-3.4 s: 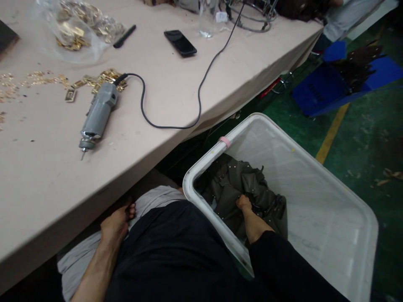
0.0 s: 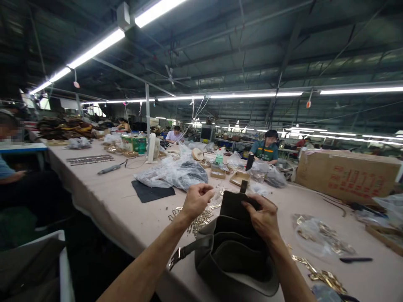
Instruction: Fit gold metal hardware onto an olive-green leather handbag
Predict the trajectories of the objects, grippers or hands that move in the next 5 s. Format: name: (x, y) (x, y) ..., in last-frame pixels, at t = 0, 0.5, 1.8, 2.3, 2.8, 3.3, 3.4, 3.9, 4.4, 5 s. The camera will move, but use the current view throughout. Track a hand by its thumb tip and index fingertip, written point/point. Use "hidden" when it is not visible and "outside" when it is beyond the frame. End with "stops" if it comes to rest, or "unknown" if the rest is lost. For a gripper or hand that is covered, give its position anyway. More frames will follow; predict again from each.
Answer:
olive-green leather handbag: (236, 252) (229, 245) (230, 242) (236, 246) (239, 234) (236, 236) (236, 234) (234, 238) (224, 238) (224, 238)
gold rectangular clasp plate: hidden hidden hidden hidden hidden hidden (293, 256) (290, 242) (235, 248) (233, 252)
left hand: (216, 191)/(214, 191) (237, 194)/(235, 195) (210, 200)/(210, 214) (249, 211)/(246, 220) (246, 240)/(235, 235) (241, 249)/(230, 245) (241, 249)/(230, 245) (240, 248)/(233, 247) (239, 251)/(237, 249) (239, 247)/(237, 249)
right hand: (244, 201)/(245, 198) (240, 201)/(234, 199) (235, 201)/(231, 199) (253, 224)/(245, 224) (277, 231)/(271, 223) (290, 260)/(293, 259) (291, 260)/(293, 258) (286, 243)/(287, 244) (237, 243)/(235, 240) (232, 243)/(232, 243)

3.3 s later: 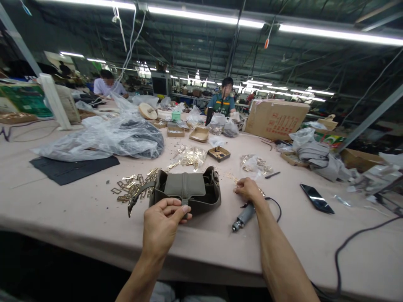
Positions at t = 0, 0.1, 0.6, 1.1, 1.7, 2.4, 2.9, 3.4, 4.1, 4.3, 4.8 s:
olive-green leather handbag: (187, 193) (187, 191) (184, 196) (172, 201) (172, 200) (165, 197) (173, 200) (183, 201) (188, 201) stops
gold rectangular clasp plate: hidden (238, 188) (237, 180) (184, 207) (182, 211) (176, 197) (181, 182) (185, 169) (190, 163) (191, 162) (191, 160)
left hand: (191, 205)/(181, 203) (191, 205)/(181, 203) (189, 204)/(184, 205) (188, 208)/(188, 205) (187, 206)/(187, 206) (176, 196)/(174, 193) (178, 178)/(182, 173) (184, 169)/(186, 172) (191, 169)/(192, 166) (192, 169)/(192, 164) (189, 166)/(185, 160)
right hand: (235, 191)/(238, 190) (236, 191)/(237, 189) (233, 182)/(234, 182) (185, 203)/(184, 199) (180, 204)/(182, 201) (186, 200)/(167, 198) (181, 176)/(179, 171) (186, 170)/(185, 170) (190, 159)/(194, 166) (192, 156)/(196, 166) (193, 166)/(197, 168)

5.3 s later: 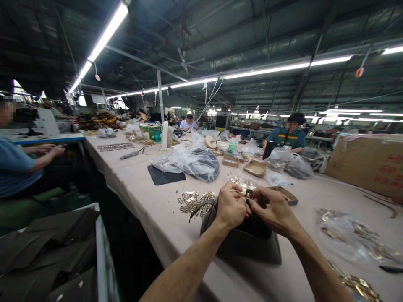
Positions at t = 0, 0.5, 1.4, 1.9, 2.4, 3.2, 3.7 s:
gold rectangular clasp plate: (249, 193) (250, 194) (250, 199) (252, 201) hidden hidden (252, 197)
left hand: (246, 200)/(242, 191) (250, 199)/(241, 193) (254, 207)/(245, 198) (251, 203)/(252, 203) (250, 203)/(250, 215) (246, 200)/(250, 209) (194, 210)/(195, 212)
right hand: (251, 201)/(255, 205) (250, 200)/(256, 205) (247, 193)/(255, 207) (250, 194)/(254, 200) unknown

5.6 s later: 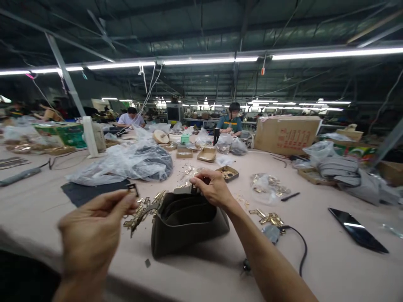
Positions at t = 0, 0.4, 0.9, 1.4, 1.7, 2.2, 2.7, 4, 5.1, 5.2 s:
gold rectangular backing frame: (133, 191) (189, 188) (193, 183) (193, 182) (191, 183) (198, 182) (198, 183) (196, 190) (193, 187) (193, 187)
left hand: (135, 187)/(126, 187) (192, 187)/(190, 190) (191, 187)/(193, 187) (191, 187)/(195, 186) (189, 185)/(196, 191) (197, 188)/(201, 187) (197, 191)/(202, 186) (196, 192)/(197, 189) (192, 190)/(195, 187) (192, 190)/(195, 187)
right hand: (190, 178)/(193, 185) (191, 179)/(189, 184) (194, 179)/(191, 179) (194, 180)/(191, 180) (192, 183)/(190, 181) (195, 178)/(195, 175) (201, 188)/(196, 178) (197, 186)/(193, 181) (194, 186)/(192, 179) (194, 186)/(192, 180)

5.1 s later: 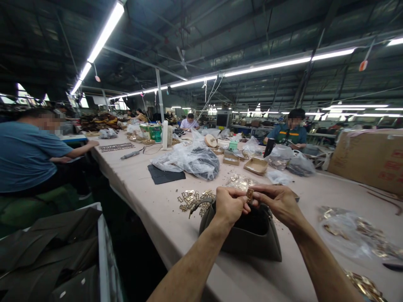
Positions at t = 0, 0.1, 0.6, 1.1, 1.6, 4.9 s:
olive-green leather handbag: (242, 233) (242, 233) (243, 235) (243, 231) (242, 232) (235, 221)
grey corded electric screwdriver: outside outside outside outside outside (346, 251)
left hand: (248, 198)/(251, 196) (248, 198)/(251, 196) (248, 196)/(253, 194) (250, 195)/(253, 192) (255, 194)/(260, 196) (249, 200)/(250, 204)
right hand: (253, 194)/(249, 187) (253, 195)/(249, 189) (252, 193)/(247, 189) (254, 191)/(250, 186) (253, 191)/(248, 186) (353, 234)/(349, 240)

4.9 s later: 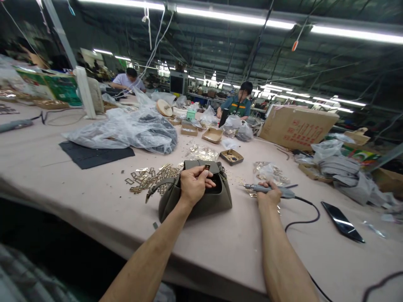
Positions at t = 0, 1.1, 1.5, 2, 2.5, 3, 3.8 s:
olive-green leather handbag: (196, 193) (196, 193) (197, 194) (196, 193) (196, 193) (194, 198) (190, 199)
grey corded electric screwdriver: (272, 191) (268, 190) (269, 190) (269, 190) (270, 190) (283, 184) (199, 154)
right hand: (273, 178)/(271, 182) (268, 178)/(266, 181) (267, 179)/(266, 182) (268, 179)/(267, 182) (267, 179)/(267, 181) (278, 172)/(283, 174) (219, 143)/(225, 147)

